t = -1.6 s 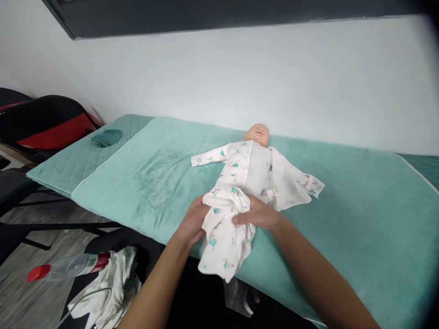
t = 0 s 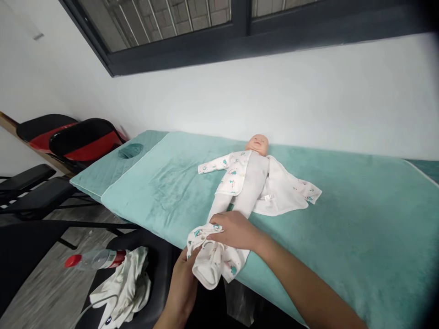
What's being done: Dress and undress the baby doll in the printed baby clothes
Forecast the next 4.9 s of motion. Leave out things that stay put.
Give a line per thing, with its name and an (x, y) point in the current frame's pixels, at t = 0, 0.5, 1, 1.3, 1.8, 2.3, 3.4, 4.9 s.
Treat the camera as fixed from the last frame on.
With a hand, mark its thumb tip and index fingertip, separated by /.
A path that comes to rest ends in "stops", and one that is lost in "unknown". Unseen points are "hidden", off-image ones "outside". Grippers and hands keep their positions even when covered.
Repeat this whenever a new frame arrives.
printed baby pants: (216, 256) (219, 240) (225, 237) (225, 237) (225, 237) (224, 226) (231, 217) (236, 218)
left hand: (204, 246)/(206, 236) (203, 202)/(204, 194) (233, 197)/(231, 182) (208, 177)/(209, 180) (217, 206)/(216, 204) (224, 177)/(220, 179) (226, 171)/(224, 173) (229, 180)/(225, 177)
right hand: (208, 238)/(210, 229) (229, 209)/(226, 213) (247, 188)/(250, 194) (247, 191)/(249, 196) (249, 197)/(253, 200) (253, 198)/(258, 205) (262, 168)/(265, 173) (261, 182)/(269, 179)

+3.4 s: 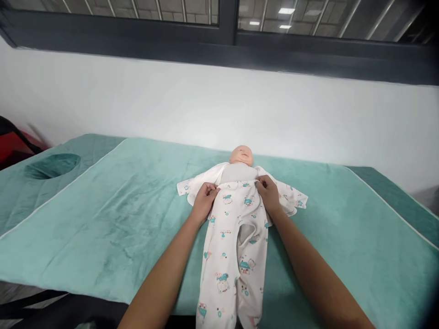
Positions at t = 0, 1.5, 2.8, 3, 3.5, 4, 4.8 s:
printed baby pants: (233, 247) (238, 246) (240, 234) (239, 230) (239, 226) (239, 227) (244, 232)
left hand: (220, 190)/(215, 191) (223, 200)/(218, 197) (221, 187)/(223, 188) (221, 199)/(226, 196) (227, 192)/(227, 181) (225, 184)/(225, 178) (226, 199)/(228, 197)
right hand: (258, 183)/(262, 188) (259, 198)/(265, 194) (260, 182)/(261, 185) (261, 189)/(259, 194) (255, 187)/(259, 188) (254, 187)/(252, 184) (253, 195)/(248, 196)

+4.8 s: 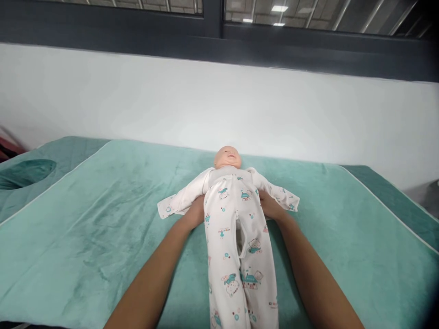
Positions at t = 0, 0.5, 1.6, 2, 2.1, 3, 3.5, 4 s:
printed baby pants: (237, 242) (234, 241) (233, 238) (233, 239) (235, 240) (229, 239) (226, 238) (227, 229)
right hand: (246, 202)/(241, 202) (245, 208)/(239, 204) (245, 204)/(238, 202) (244, 205)/(237, 201) (243, 206)/(237, 198) (248, 194)/(244, 191) (241, 180)/(244, 182) (242, 171)/(245, 174)

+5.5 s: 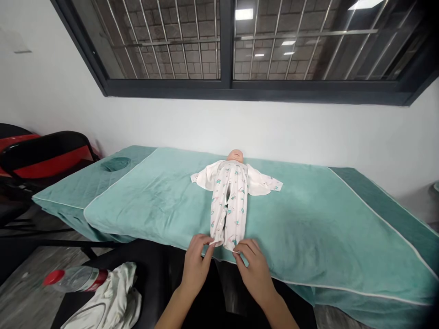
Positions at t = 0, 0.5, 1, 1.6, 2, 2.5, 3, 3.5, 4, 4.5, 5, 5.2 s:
printed baby pants: (229, 203) (229, 201) (232, 201) (231, 209) (232, 207) (233, 211) (233, 215) (231, 218) stops
printed baby shirt: (235, 176) (235, 176) (235, 176) (235, 176) (235, 176) (235, 176) (235, 176) (235, 186) (234, 184) (233, 185) stops
left hand: (212, 244)/(213, 243) (219, 236)/(218, 223) (217, 241)/(221, 232) (219, 190)/(222, 184) (223, 191)/(225, 191) (223, 194)/(224, 194) (217, 209)/(216, 214) (202, 192)/(204, 190) (204, 192)/(200, 188) (201, 193)/(199, 189) (234, 187)/(237, 185) (232, 185)/(235, 184)
right hand: (238, 253)/(233, 256) (231, 238)/(240, 223) (243, 240)/(237, 226) (245, 192)/(241, 189) (242, 195)/(238, 193) (245, 198)/(241, 199) (259, 209)/(247, 207) (272, 196)/(275, 195) (253, 175)/(250, 173) (250, 173)/(249, 180) stops

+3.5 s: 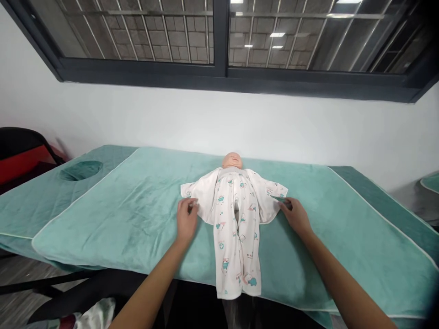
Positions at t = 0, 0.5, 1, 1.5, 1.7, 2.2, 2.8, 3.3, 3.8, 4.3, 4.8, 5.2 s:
left hand: (198, 206)/(199, 202) (200, 204)/(195, 199) (197, 206)/(193, 200) (240, 201)/(243, 198) (236, 198)/(239, 196) (231, 158)/(233, 158) (229, 163)/(231, 166) (231, 159)/(232, 162) (233, 163)/(233, 163) (233, 162)/(232, 162) (235, 165)/(234, 162) (232, 168)/(234, 162)
right hand: (279, 204)/(281, 202) (260, 185)/(255, 180) (256, 181)/(253, 188) (256, 180)/(254, 188) (254, 178)/(253, 187) (249, 179)/(245, 177) (234, 170)/(236, 174) (237, 162)/(238, 167) (235, 163)/(235, 166) (233, 166)/(232, 166) (233, 172)/(230, 163) (234, 168)/(232, 162)

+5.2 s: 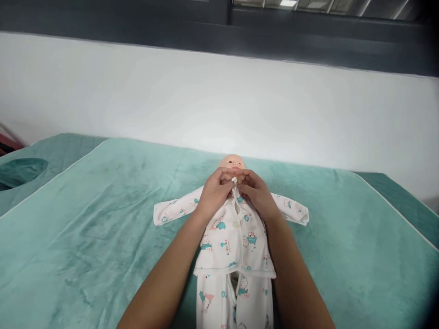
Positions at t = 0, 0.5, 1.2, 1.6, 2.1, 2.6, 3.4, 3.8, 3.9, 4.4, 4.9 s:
left hand: (235, 185)/(237, 174) (235, 179)/(235, 175) (234, 197)/(223, 206) (236, 208)/(230, 210) (242, 198)/(231, 208) (239, 201)/(235, 208) (238, 199)/(234, 208) (239, 201)/(237, 208) (237, 201)/(236, 208) (236, 200)/(235, 205) (235, 203)/(235, 203)
right hand: (237, 186)/(235, 175) (237, 180)/(236, 177) (237, 207)/(247, 211) (240, 202)/(248, 208) (239, 197)/(244, 203) (239, 196)/(245, 203) (239, 209)/(243, 201) (237, 207)/(244, 199) (237, 209)/(243, 199) (237, 206)/(242, 196) (238, 206)/(243, 195)

